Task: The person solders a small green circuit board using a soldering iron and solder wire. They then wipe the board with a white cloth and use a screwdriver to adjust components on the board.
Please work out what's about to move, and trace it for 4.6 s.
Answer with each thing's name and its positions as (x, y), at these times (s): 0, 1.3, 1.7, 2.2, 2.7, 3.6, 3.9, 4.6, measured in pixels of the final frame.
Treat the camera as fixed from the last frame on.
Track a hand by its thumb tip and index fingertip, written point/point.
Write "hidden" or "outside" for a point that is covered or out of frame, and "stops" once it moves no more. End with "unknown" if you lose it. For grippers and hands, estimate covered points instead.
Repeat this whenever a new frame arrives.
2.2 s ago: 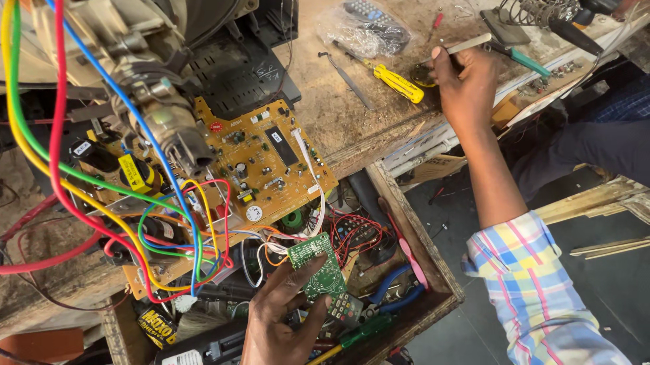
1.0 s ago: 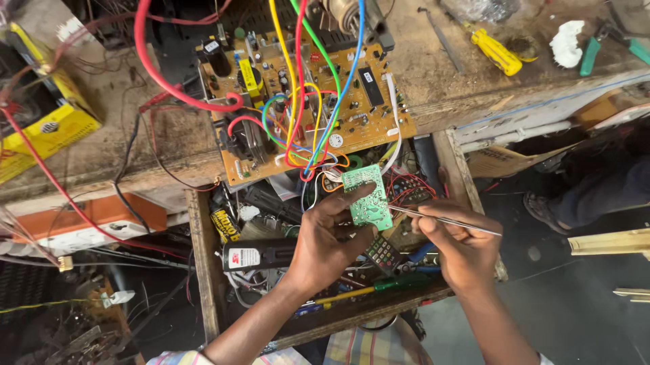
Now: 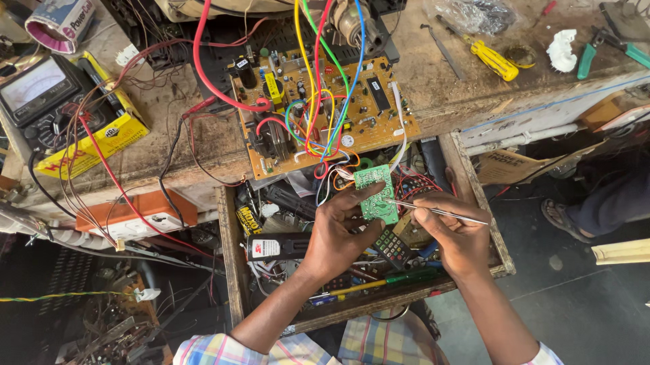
metal tweezers: (437, 211) (440, 210) (433, 211) (430, 215) (430, 216) (424, 228) (428, 228) (438, 224)
left hand: (382, 225)/(382, 185) (384, 225)/(381, 184) (386, 225)/(383, 184) (386, 224)/(381, 183) (387, 225)/(381, 183) (384, 221)/(373, 176) stops
right hand: (421, 214)/(422, 201) (421, 214)/(419, 203) (415, 214)/(413, 202) (412, 215)/(413, 201) (411, 216)/(410, 201) (403, 223)/(405, 212) (408, 223)/(407, 214) (417, 221)/(415, 212)

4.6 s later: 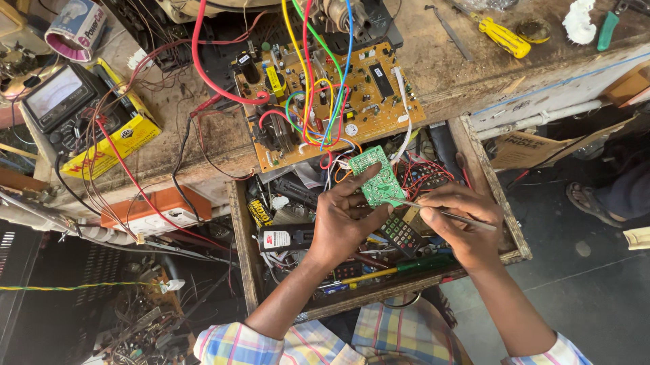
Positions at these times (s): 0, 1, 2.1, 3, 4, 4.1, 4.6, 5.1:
small green circuit board: (378, 177) (386, 184) (377, 184) (369, 187) (371, 176) (370, 176) (369, 172) (364, 180)
metal tweezers: (447, 214) (437, 213) (438, 225) stops
black-handled soldering iron: hidden hidden outside hidden (576, 56) (576, 56) (554, 107) (459, 185)
left hand: (389, 210)/(377, 166) (393, 214)/(392, 172) (384, 214)/(379, 182) (381, 215)/(373, 185) (378, 208)/(374, 165) (377, 208)/(373, 164) (376, 204)/(371, 163) (371, 212)/(368, 166)
right hand: (426, 211)/(423, 202) (417, 212)/(419, 201) (450, 234)/(443, 212) outside (610, 48)/(608, 64) (611, 48)/(609, 64) (617, 93)/(602, 113) (496, 179)/(492, 182)

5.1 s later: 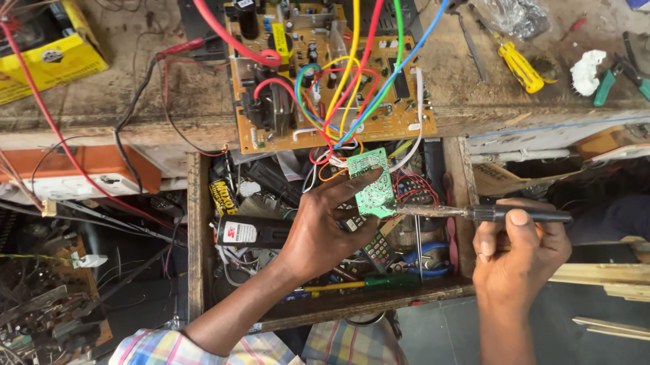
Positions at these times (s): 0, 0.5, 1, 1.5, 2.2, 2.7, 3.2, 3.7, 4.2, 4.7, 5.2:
black-handled soldering iron: (482, 213) (474, 211) (474, 209) (607, 132) (591, 116) (593, 112) (598, 119) (501, 193) (488, 192) (486, 192) (596, 133)
right hand: (516, 212)/(506, 213) (512, 209)/(499, 209) (512, 208)/(498, 207) (637, 135)/(624, 146) (620, 115)/(610, 126) (619, 114)/(608, 127) (639, 118)/(624, 138) (539, 193)/(529, 200) (526, 190)/(515, 198) (524, 189)/(513, 197) (631, 137)/(613, 153)

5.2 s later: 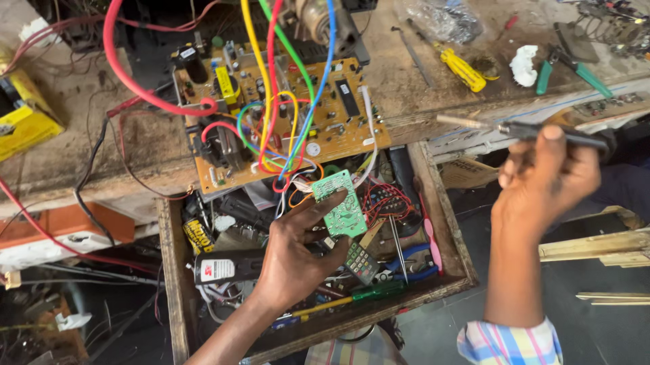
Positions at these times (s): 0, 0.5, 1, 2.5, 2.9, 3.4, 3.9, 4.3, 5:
black-handled soldering iron: (521, 131) (508, 111) (507, 138) (526, 143) (513, 116) (504, 112) (512, 126) (439, 199) (432, 199)
left hand: (344, 243)/(343, 191) (347, 242)/(345, 192) (343, 241)/(340, 188) (344, 241)/(343, 194) (344, 242)/(338, 182) (346, 243)/(339, 182) (344, 240)/(337, 181) stops
right hand: (553, 130)/(543, 145) (532, 107)/(529, 119) (551, 133)/(551, 143) (562, 142)/(560, 149) (536, 113)/(530, 128) (530, 107)/(524, 121) (540, 122)/(539, 135) (470, 194)/(465, 204) (460, 193)/(456, 201)

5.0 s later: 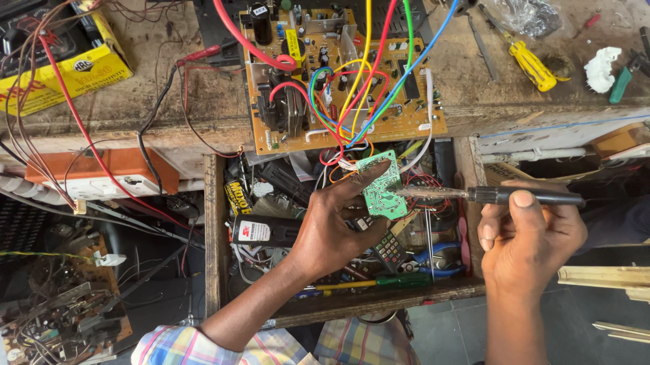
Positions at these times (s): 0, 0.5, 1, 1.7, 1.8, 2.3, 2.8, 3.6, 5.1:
black-handled soldering iron: (485, 195) (600, 138) (584, 107) (582, 106) (581, 106) (585, 113) (497, 207) (485, 209) (583, 100)
right hand: (521, 192)/(512, 200) (649, 139)/(637, 155) (618, 103)/(602, 122) (613, 106)/(601, 120) (611, 106)/(600, 119) (618, 110)/(608, 128) (532, 209)/(522, 210) (521, 209)/(511, 212) (616, 94)/(601, 113)

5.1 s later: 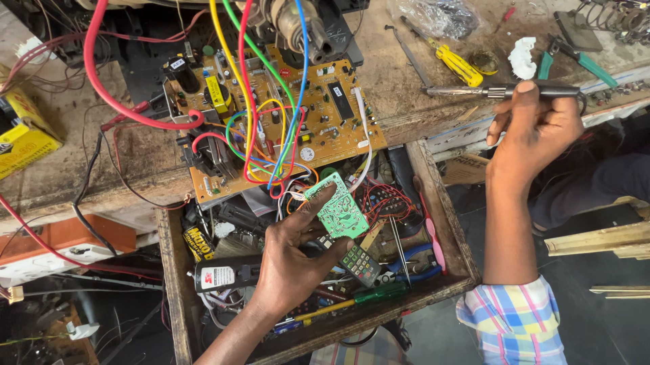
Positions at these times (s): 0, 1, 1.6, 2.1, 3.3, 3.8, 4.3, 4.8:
black-handled soldering iron: (502, 91) (440, 195) (427, 200) (425, 202) (505, 89) (502, 90) (503, 82) (507, 82)
right hand: (527, 82)/(521, 100) (475, 182)/(465, 194) (457, 190)/(450, 198) (452, 190)/(449, 194) (529, 78)/(522, 96) (525, 81)/(520, 96) (524, 77)/(520, 91) (528, 78)/(524, 93)

